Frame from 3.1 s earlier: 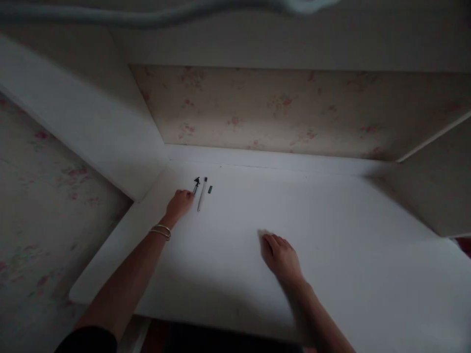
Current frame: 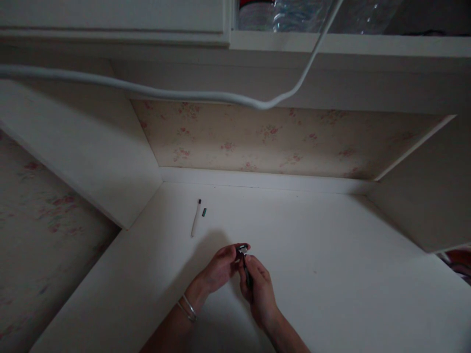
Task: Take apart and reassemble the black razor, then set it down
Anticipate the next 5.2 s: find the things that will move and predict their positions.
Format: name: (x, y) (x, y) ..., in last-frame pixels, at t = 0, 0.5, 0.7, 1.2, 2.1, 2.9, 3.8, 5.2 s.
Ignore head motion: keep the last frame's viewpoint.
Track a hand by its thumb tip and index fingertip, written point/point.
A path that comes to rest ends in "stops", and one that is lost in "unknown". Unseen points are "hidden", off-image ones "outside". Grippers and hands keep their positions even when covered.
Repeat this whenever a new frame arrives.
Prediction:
black and silver razor handle: (248, 275) (247, 275) (243, 273) (245, 273) (249, 276) (258, 247) (245, 223) (242, 226)
green razor cartridge: (242, 247) (242, 247) (240, 244) (239, 244) (242, 247) (227, 246) (228, 247) (240, 260)
left hand: (236, 250)/(246, 247) (235, 248)/(245, 247) (233, 245)/(244, 245) (232, 244)/(244, 244) (236, 250)/(246, 246) (229, 248)/(231, 243) (231, 251)/(230, 243) (230, 259)/(237, 255)
right hand: (246, 256)/(243, 266) (247, 256)/(242, 268) (246, 258)/(241, 272) (243, 262)/(236, 263) (247, 255)/(242, 271) (253, 239)/(252, 235) (242, 221)/(247, 220) (241, 255)/(242, 261)

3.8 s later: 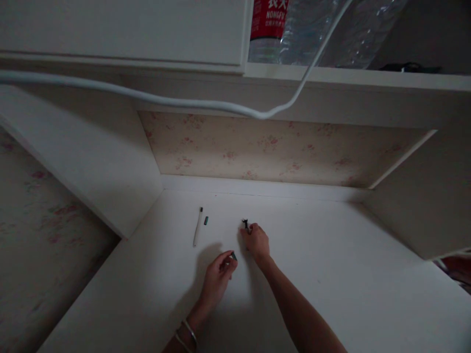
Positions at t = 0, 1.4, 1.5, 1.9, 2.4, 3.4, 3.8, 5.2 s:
green razor cartridge: (233, 257) (245, 270) (243, 272) (242, 270) (240, 270) (224, 254) (217, 251) (232, 251)
white toothbrush with dark bristles: (198, 227) (198, 227) (198, 227) (198, 227) (198, 227) (198, 227) (198, 227) (254, 266)
left hand: (236, 260)/(234, 252) (235, 269)/(242, 265) (234, 269)/(240, 266) (235, 269)/(241, 264) (234, 269)/(238, 265) (217, 259)/(219, 251) (211, 258)/(212, 250) (226, 255)/(229, 252)
right hand: (245, 229)/(249, 229) (247, 265)/(248, 271) (245, 267)/(246, 273) (242, 264)/(241, 271) (241, 264)/(240, 270) (210, 263)/(206, 253) (198, 244)/(201, 240) (256, 273)/(250, 273)

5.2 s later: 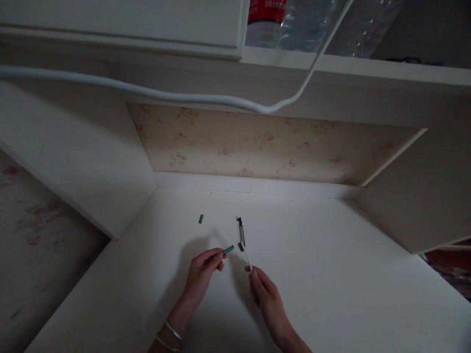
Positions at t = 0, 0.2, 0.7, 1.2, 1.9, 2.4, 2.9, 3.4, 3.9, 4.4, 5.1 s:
green razor cartridge: (227, 250) (235, 254) (247, 254) (251, 252) (251, 257) (246, 256) stops
white toothbrush with dark bristles: (249, 265) (249, 271) (256, 273) (257, 273) (253, 281) (259, 277) (259, 275) (256, 278) (252, 283) (253, 284) (261, 278)
left hand: (221, 254)/(224, 251) (231, 256)/(233, 252) (241, 256)/(243, 253) (245, 255)/(246, 252) (246, 259)/(247, 257) (243, 259)/(244, 256) stops
right hand: (252, 272)/(245, 272) (251, 280)/(244, 274) (256, 277)/(246, 273) (255, 280)/(246, 281) (255, 287)/(247, 291) (257, 284)/(249, 290) (256, 283)/(248, 289) (256, 285)/(247, 290) (253, 289)/(245, 291) (253, 293)/(244, 294) (258, 288)/(248, 287)

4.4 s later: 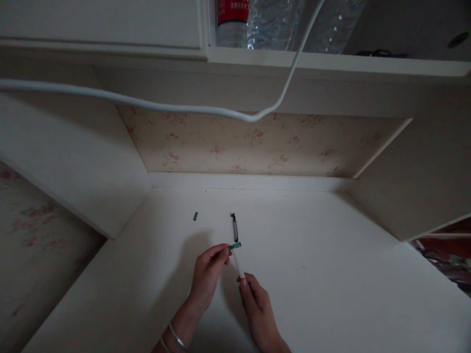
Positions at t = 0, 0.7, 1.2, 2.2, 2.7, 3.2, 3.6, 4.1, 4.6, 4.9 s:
green razor cartridge: (235, 246) (235, 249) (237, 250) (233, 250) (233, 250) (231, 251) (233, 251) (236, 250) (231, 250) (225, 255)
white toothbrush with dark bristles: (241, 273) (248, 267) (240, 271) (244, 267) (233, 274) (243, 268) (245, 265) (237, 271) (263, 253) (282, 226)
left hand: (228, 250)/(231, 247) (229, 251)/(232, 248) (230, 252)/(233, 250) (227, 253)/(229, 248) (227, 252)/(230, 250) (227, 253)/(230, 249) (228, 253)/(230, 249) (229, 253)/(233, 250) (224, 254)/(226, 250) (218, 259)/(220, 255)
right hand: (241, 281)/(234, 284) (246, 277)/(238, 277) (242, 276)/(236, 278) (242, 275)/(235, 279) (236, 277)/(231, 280) (241, 274)/(235, 279) (242, 274)/(236, 277) (239, 278)/(233, 282) (264, 259)/(258, 254) (285, 232)/(282, 230)

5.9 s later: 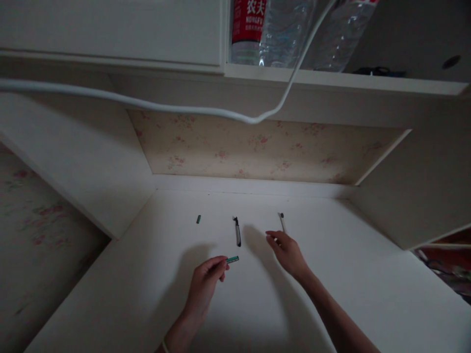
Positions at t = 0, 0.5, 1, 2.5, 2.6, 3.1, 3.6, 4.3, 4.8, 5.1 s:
black and silver razor handle: (238, 231) (238, 231) (238, 231) (238, 231) (238, 231) (238, 231) (238, 230) (237, 270) (227, 282) (227, 280)
green razor cartridge: (233, 260) (237, 265) (269, 241) (292, 229) stops
green razor cartridge: (198, 219) (198, 219) (198, 219) (198, 219) (198, 219) (199, 219) (210, 245) (212, 245) (216, 251) (218, 253)
left hand: (226, 261)/(228, 259) (232, 266)/(235, 266) (229, 266)/(235, 265) (198, 226)/(202, 220) (199, 224)/(203, 216) (202, 222)/(205, 219) (207, 249)/(211, 242) (208, 251)/(214, 244) (214, 257)/(217, 248) (215, 259)/(219, 250)
right hand: (270, 237)/(265, 235) (245, 270)/(238, 266) (276, 245)/(273, 244) (287, 259)/(284, 262) (281, 267)/(278, 271) (269, 256)/(266, 259) (237, 230)/(239, 223) (236, 263)/(231, 270) (229, 266)/(225, 281) (227, 263)/(225, 276)

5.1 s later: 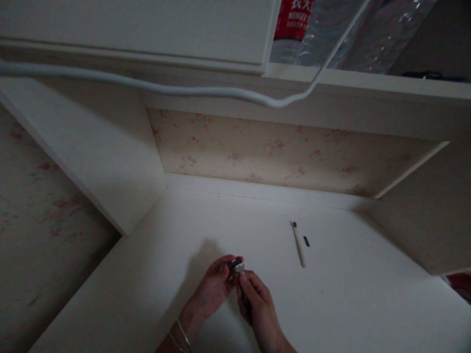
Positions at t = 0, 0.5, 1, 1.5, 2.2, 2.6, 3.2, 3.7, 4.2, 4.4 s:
black and silver razor handle: (246, 296) (246, 295) (251, 296) (255, 299) (266, 309) (260, 304) (259, 306) (265, 318) (258, 289) (256, 298)
green razor cartridge: (235, 264) (237, 264) (240, 269) (240, 272) (245, 280) (244, 273) (243, 278) (248, 282) (242, 269) (244, 269)
left hand: (228, 268)/(232, 258) (230, 272)/(234, 260) (233, 278)/(236, 267) (236, 281)/(236, 269) (242, 286)/(246, 284) (237, 281)/(240, 271) (236, 285)/(242, 275) (238, 289)/(243, 278) (236, 276)/(239, 264) (240, 275)/(243, 265)
right hand: (241, 274)/(238, 288) (240, 275)/(238, 288) (245, 276)/(244, 296) (246, 275)/(246, 299) (251, 280)/(252, 305) (249, 278)/(249, 302) (248, 279)/(248, 302) (255, 286)/(248, 307) (247, 286)/(243, 284) (252, 283)/(241, 280)

